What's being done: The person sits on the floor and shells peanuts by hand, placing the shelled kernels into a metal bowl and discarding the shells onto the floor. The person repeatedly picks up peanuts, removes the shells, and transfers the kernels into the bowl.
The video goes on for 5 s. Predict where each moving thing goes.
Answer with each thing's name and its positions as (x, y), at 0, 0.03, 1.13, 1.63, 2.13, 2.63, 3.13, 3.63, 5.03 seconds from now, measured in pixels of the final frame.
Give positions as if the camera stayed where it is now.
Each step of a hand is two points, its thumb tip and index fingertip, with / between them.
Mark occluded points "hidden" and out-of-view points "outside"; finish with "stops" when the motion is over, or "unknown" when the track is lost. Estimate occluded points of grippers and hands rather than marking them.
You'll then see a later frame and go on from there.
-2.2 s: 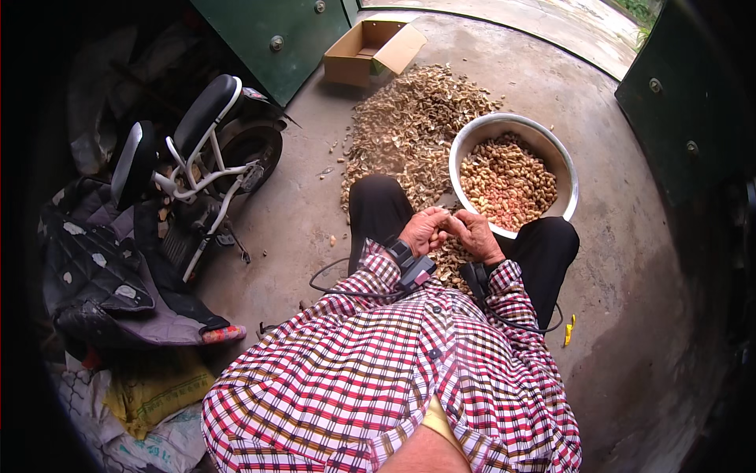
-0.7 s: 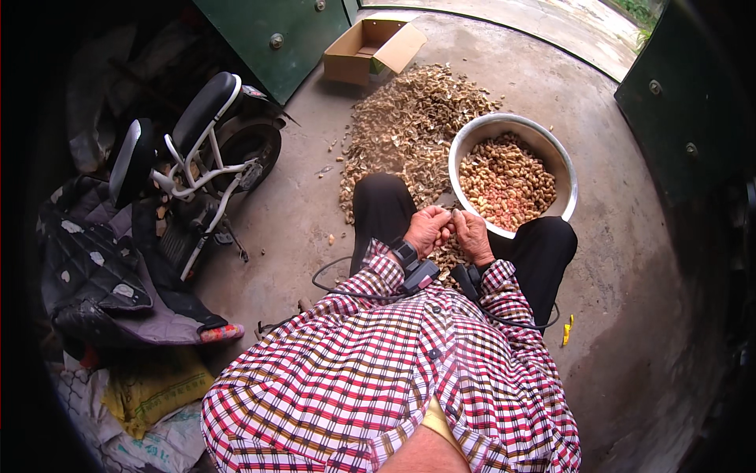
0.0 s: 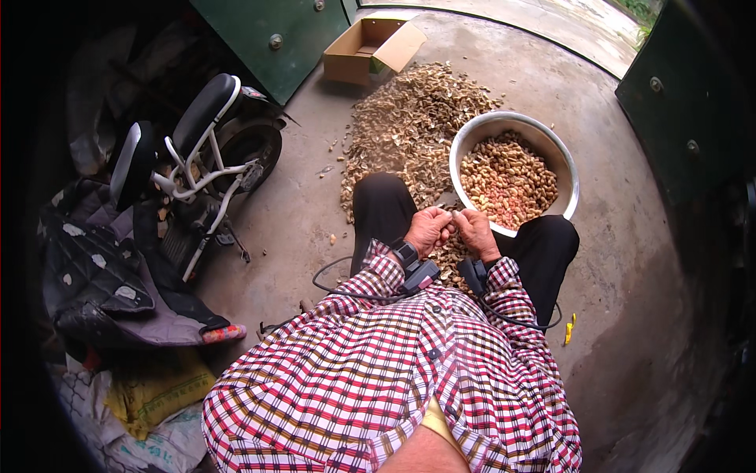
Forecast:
peanut pod: (452, 215) (453, 215) (453, 214) (453, 216) (438, 221) (448, 219) (452, 213) stops
left hand: (449, 212)/(448, 216) (449, 212)/(448, 216) (451, 214)/(450, 219) (447, 211)/(448, 221) (434, 195)/(442, 212) (446, 211)/(449, 217) (449, 211)/(451, 218) (451, 222)/(450, 220) (453, 222)/(452, 222)
right hand: (454, 213)/(456, 225) (453, 214)/(455, 224) (455, 213)/(452, 222) (454, 216)/(452, 221) (441, 223)/(446, 225) (448, 219)/(452, 221) (456, 212)/(450, 222) (451, 217)/(454, 226) (458, 209)/(456, 222)

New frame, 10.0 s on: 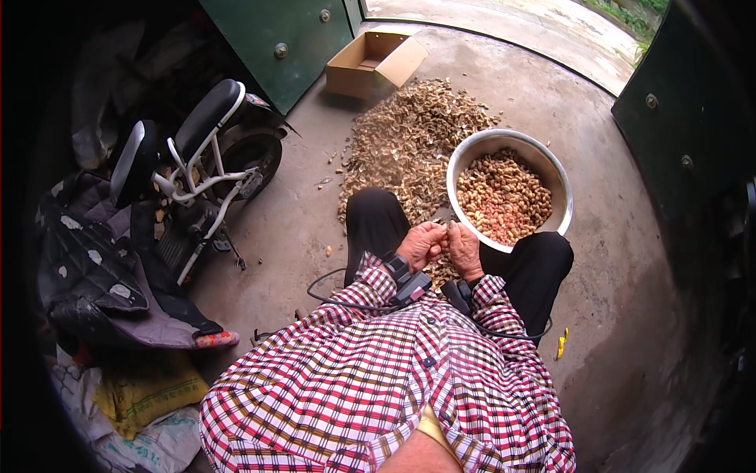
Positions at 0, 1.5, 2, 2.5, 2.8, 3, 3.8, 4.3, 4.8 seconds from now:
left hand: (443, 226)/(444, 231) (448, 232)/(450, 234) (449, 236)/(450, 239) (447, 232)/(447, 237) (444, 230)/(444, 235) (444, 230)/(444, 235) (442, 231)/(443, 239) (459, 219)/(464, 220) (438, 123)/(455, 127)
right hand: (452, 223)/(446, 236) (449, 238)/(441, 235) (447, 239)/(440, 234) (446, 240)/(441, 239) (445, 239)/(441, 241) (481, 215)/(474, 221) (455, 249)/(458, 255) (496, 217)/(495, 225) (482, 226)/(487, 220)

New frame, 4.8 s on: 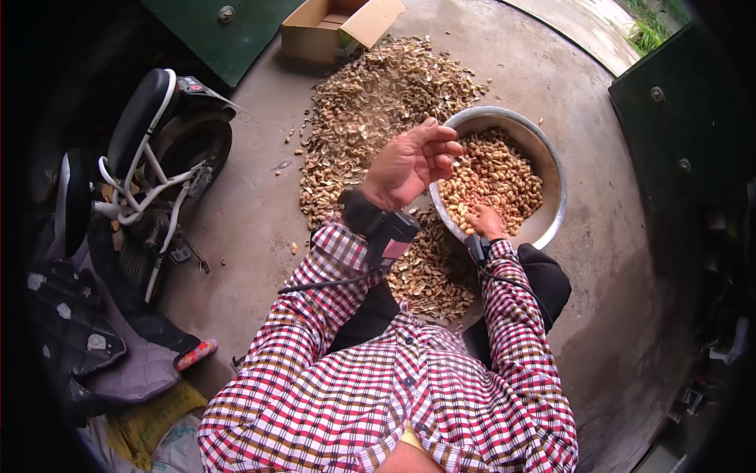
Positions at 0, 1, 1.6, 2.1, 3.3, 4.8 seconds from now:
handful of unshelled peanuts: hidden hidden (518, 161) hidden (488, 195) (476, 200)
peanut pod: hidden hidden hidden hidden (500, 152) (494, 174)
left hand: (434, 123)/(456, 129) (427, 134)/(451, 146) (468, 137)/(487, 153) (469, 152)/(494, 160) (487, 159)/(502, 174) (485, 171)/(494, 176)
right hand: (467, 214)/(473, 205) (466, 234)/(470, 229) (506, 162)/(506, 157) (484, 175)/(484, 164) (513, 155)/(519, 130) (531, 176)/(526, 153)

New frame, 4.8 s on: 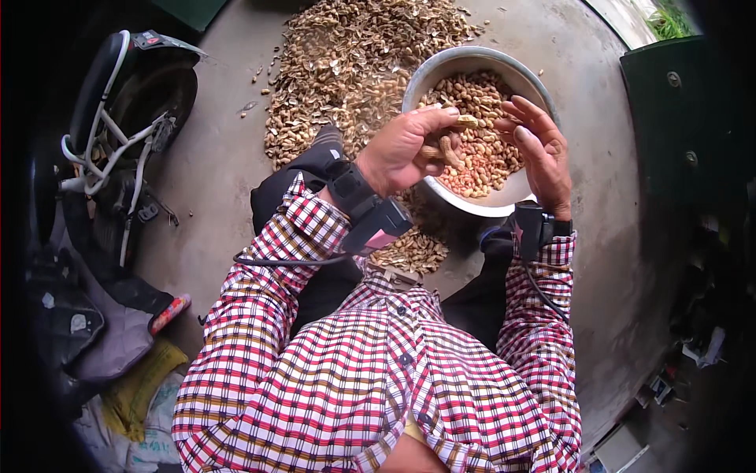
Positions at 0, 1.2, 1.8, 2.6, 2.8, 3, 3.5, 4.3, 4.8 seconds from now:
handful of unshelled peanuts: (439, 151) (392, 139) (379, 137) (400, 145) (406, 146) (415, 152) (423, 151) (421, 136) (417, 138)
peanut pod: (467, 121) (413, 99) (401, 98) (429, 108) (432, 114) (446, 116) (446, 117) (453, 142) (450, 144)
left hand: (454, 116)/(468, 122) (395, 88)/(415, 107) (380, 85)/(400, 106) (413, 98)/(426, 110) (420, 103)/(429, 113) (432, 111)/(438, 115) (445, 111)/(447, 113) (449, 148)/(454, 141) (446, 153)/(449, 146)
right hand: (518, 128)/(516, 98) (580, 169)/(561, 148) (577, 166)/(555, 145) (438, 116)/(431, 102) (452, 111)/(440, 107) (465, 109)/(450, 112) (459, 126)/(459, 119) (454, 142)/(468, 155) (456, 137)/(471, 164)

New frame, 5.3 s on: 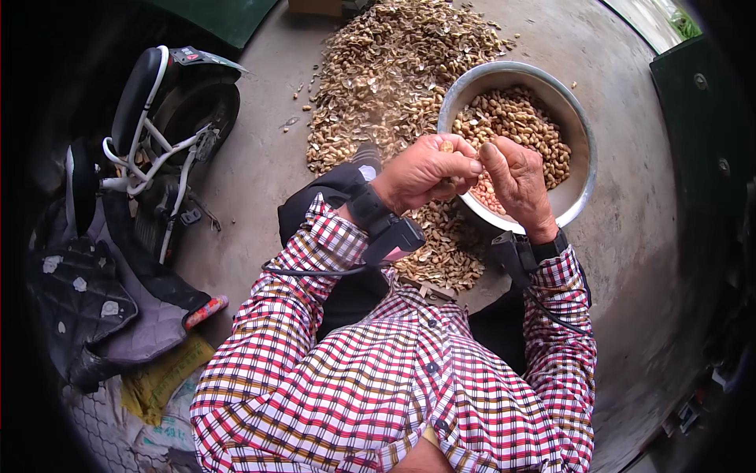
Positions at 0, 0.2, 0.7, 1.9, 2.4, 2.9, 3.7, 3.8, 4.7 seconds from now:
handful of unshelled peanuts: (446, 154) (448, 158) (446, 160) (445, 147) (449, 152) (453, 162) (457, 150) (456, 150) (463, 148)
peanut pod: (480, 161) (480, 164) (481, 163) (481, 161) (474, 162) (472, 169) (528, 136) (530, 134) (516, 138)
left hand: (476, 165)/(477, 162) (477, 169)/(479, 166) (475, 164)/(471, 170) (476, 160)/(476, 161) (475, 169)/(472, 165) (468, 175)/(465, 172) (482, 167)/(480, 164) (482, 167)/(479, 164) (492, 160)/(493, 156)
right hand: (485, 153)/(494, 168) (483, 155)/(491, 169) (487, 153)/(483, 167) (488, 160)/(468, 151) (484, 162)/(471, 157) (478, 170)/(470, 163) (533, 144)/(532, 142) (535, 143)/(533, 140) (526, 148)/(525, 142)

